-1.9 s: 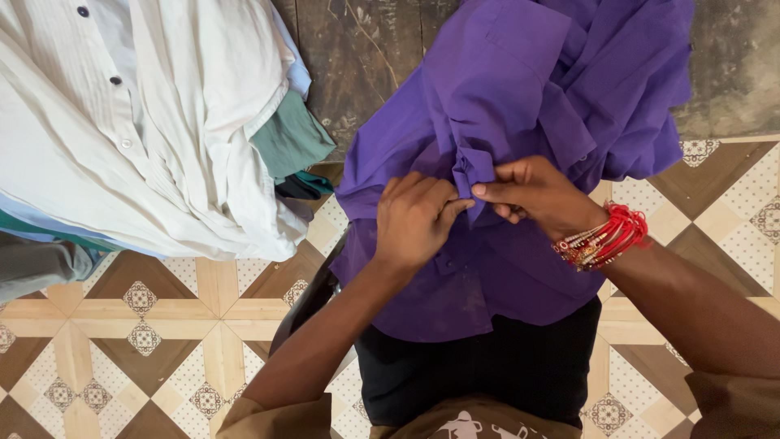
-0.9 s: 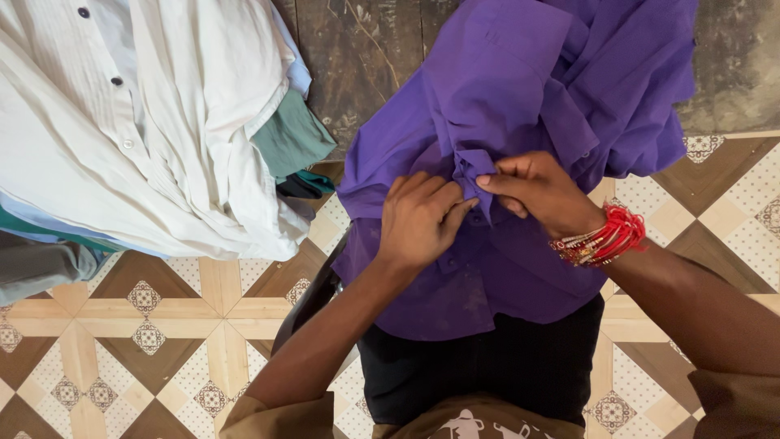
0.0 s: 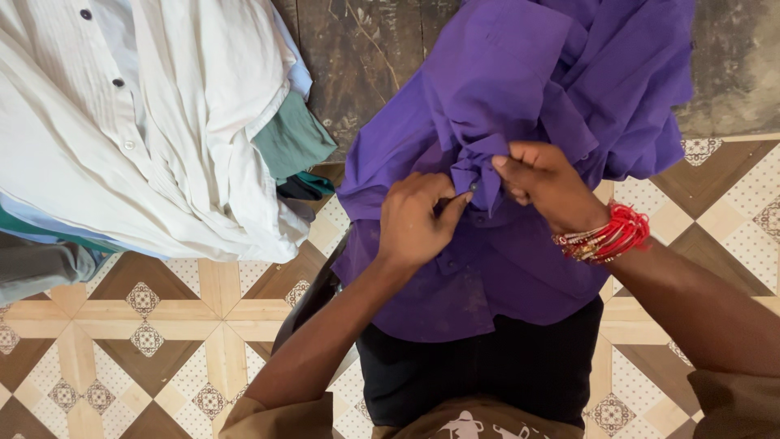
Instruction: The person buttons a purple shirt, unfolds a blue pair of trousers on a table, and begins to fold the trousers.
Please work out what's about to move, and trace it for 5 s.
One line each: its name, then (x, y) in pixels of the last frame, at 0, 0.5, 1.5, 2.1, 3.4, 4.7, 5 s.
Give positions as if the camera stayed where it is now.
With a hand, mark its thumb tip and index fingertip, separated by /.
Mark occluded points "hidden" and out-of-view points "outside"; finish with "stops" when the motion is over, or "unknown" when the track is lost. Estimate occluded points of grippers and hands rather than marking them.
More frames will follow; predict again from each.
purple button-up shirt: (506, 134) (501, 143) (491, 160) (490, 152) (491, 155) (504, 189) (526, 48)
left hand: (469, 195)/(447, 202) (453, 185)/(437, 177) (448, 193)/(427, 134) (376, 137)/(358, 121) (463, 224)/(471, 213) (233, 65)/(243, 25) unknown
right hand: (497, 160)/(504, 180) (489, 164)/(488, 175) (511, 153)/(514, 119) (515, 149)/(518, 121) (539, 147)/(516, 128) outside outside

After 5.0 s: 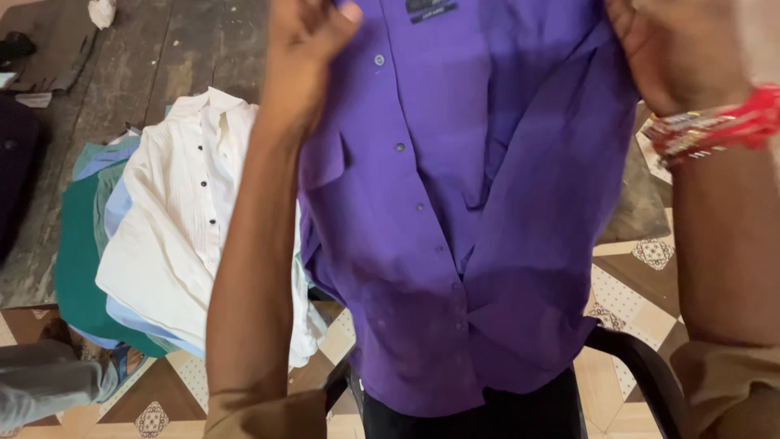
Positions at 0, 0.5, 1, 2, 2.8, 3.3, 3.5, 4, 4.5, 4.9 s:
purple button-up shirt: (461, 189) (457, 211) (447, 204) (467, 211) (449, 204) (467, 219) (465, 224) (470, 235) stops
left hand: (354, 11)/outside (331, 254)/(310, 249) (336, 265)/(324, 263) (406, 280)/(390, 238) (448, 313)/(440, 309) (441, 306)/(439, 282) (461, 332)/(466, 313) (446, 311)/(451, 305) (465, 325)/(458, 331) (397, 270)/(410, 262)
right hand: (624, 4)/outside (481, 282)/(475, 269) (461, 305)/(456, 294) (382, 298)/(372, 289) (461, 193)/(409, 208) (489, 221)/(468, 222) (484, 237)/(447, 239) (488, 246)/(482, 244) (537, 211)/(502, 220) (514, 214)/(499, 225)

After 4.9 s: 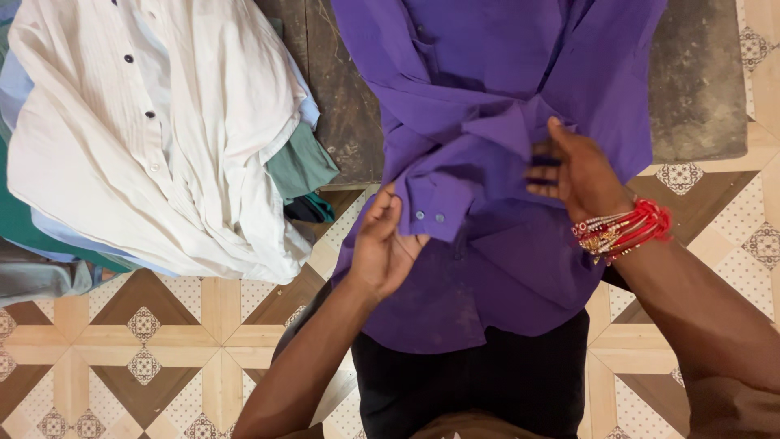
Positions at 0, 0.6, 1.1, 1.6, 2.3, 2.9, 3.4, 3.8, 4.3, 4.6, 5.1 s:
purple button-up shirt: (500, 146) (497, 145) (499, 148) (498, 148) (498, 150) (498, 152) (497, 150) (498, 150) (477, 158) (478, 161) (485, 169)
left hand: (400, 195)/(417, 185) (415, 213)/(426, 194) (411, 211)/(416, 194) (435, 237)/(408, 184) (439, 234)/(424, 202) (441, 235)/(426, 203) (438, 236)/(425, 202) (430, 232)/(418, 199) (330, 195)/(247, 192) (423, 226)/(413, 183) (488, 262)/(487, 207)
right hand: (557, 118)/(532, 131) (443, 258)/(462, 215) (465, 222)/(464, 208) (464, 225)/(468, 220) (464, 230)/(461, 223) (465, 231)/(461, 222) (462, 230)/(460, 222) (468, 226)/(463, 215) (493, 188)/(492, 176) (604, 110)/(634, 79) (496, 212)/(495, 145)

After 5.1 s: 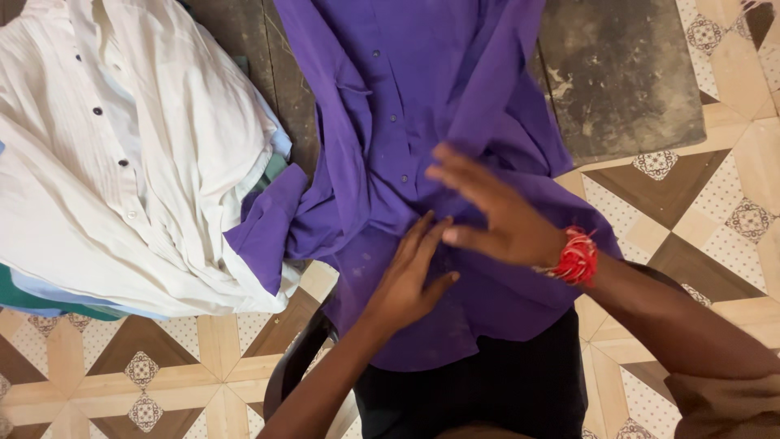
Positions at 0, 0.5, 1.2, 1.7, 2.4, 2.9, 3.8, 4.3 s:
purple button-up shirt: (433, 189) (428, 178) (440, 158) (413, 182) (396, 189) (384, 196) (382, 193) (376, 189)
left hand: (453, 277)/(444, 224) (523, 199)/(541, 142) (395, 159)/(371, 127) (335, 154)/(358, 150) (310, 177)/(267, 152) (330, 209)/(291, 199) (428, 266)/(415, 245) (391, 238)/(410, 225)
right hand: (445, 231)/(435, 167) (576, 105)/(588, 77) outside/(715, 0) (460, 217)/(460, 163) (491, 221)/(492, 199) (481, 177)/(478, 166) (456, 251)/(435, 207) (435, 271)/(421, 239)

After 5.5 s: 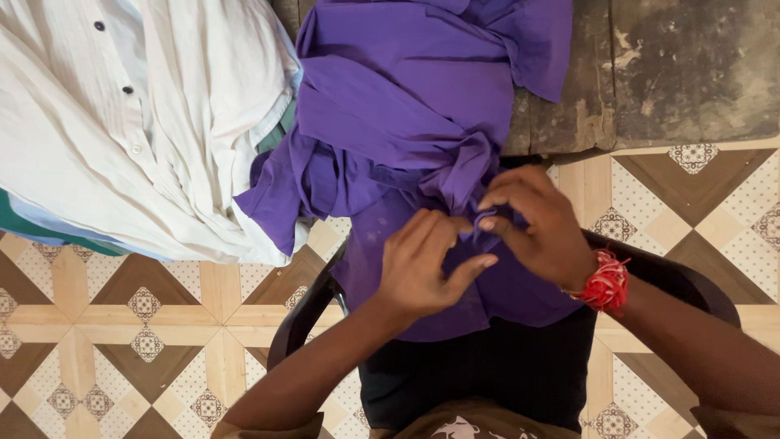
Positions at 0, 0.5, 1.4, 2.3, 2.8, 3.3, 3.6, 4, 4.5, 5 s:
purple button-up shirt: (420, 149) (417, 153) (416, 154) (425, 154) (424, 154) (425, 157) (425, 159) (425, 160) (427, 157) (436, 171)
left hand: (485, 252)/(458, 234) (456, 224)/(447, 227) (429, 214)/(420, 226) (434, 201)/(434, 200) (460, 220)/(438, 207) (479, 239)/(464, 226) (462, 228)/(459, 222) (461, 229)/(461, 233) (469, 242)/(467, 242) (498, 389)/(503, 385)
right hand: (481, 223)/(488, 204) (473, 234)/(473, 207) (501, 202)/(509, 186) (476, 246)/(475, 218) (467, 253)/(475, 227) (478, 237)/(483, 220) (475, 239)/(479, 217) (477, 234)/(479, 218) (485, 220)/(486, 203) (505, 267)/(510, 254)

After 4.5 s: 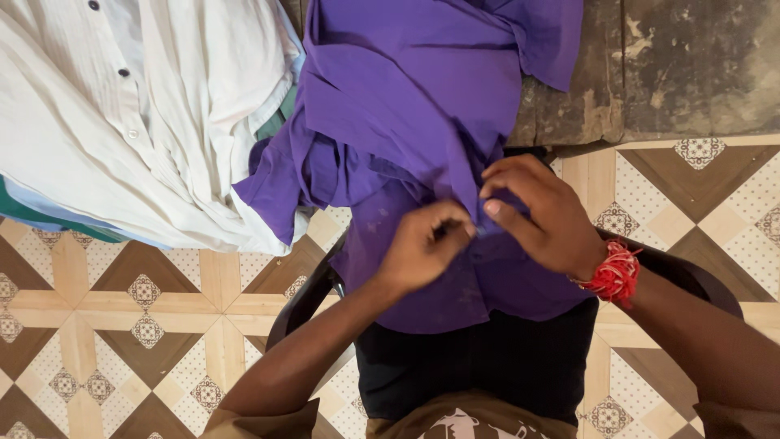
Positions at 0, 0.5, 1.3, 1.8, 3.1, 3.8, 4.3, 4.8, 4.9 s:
purple button-up shirt: (427, 140) (436, 156) (440, 156) (458, 155) (469, 136) (477, 134) (329, 109) (156, 109) (159, 97)
left hand: (470, 229)/(468, 228) (499, 376)/(504, 372) (507, 355)/(535, 305) (470, 50)/outside outside outside outside outside (79, 72)/(16, 50)
right hand: (486, 206)/(488, 189) (507, 254)/(512, 241) (528, 156)/(552, 109) (619, 98)/(629, 71) (608, 23)/outside outside/(681, 6) outside outside (176, 13)/outside

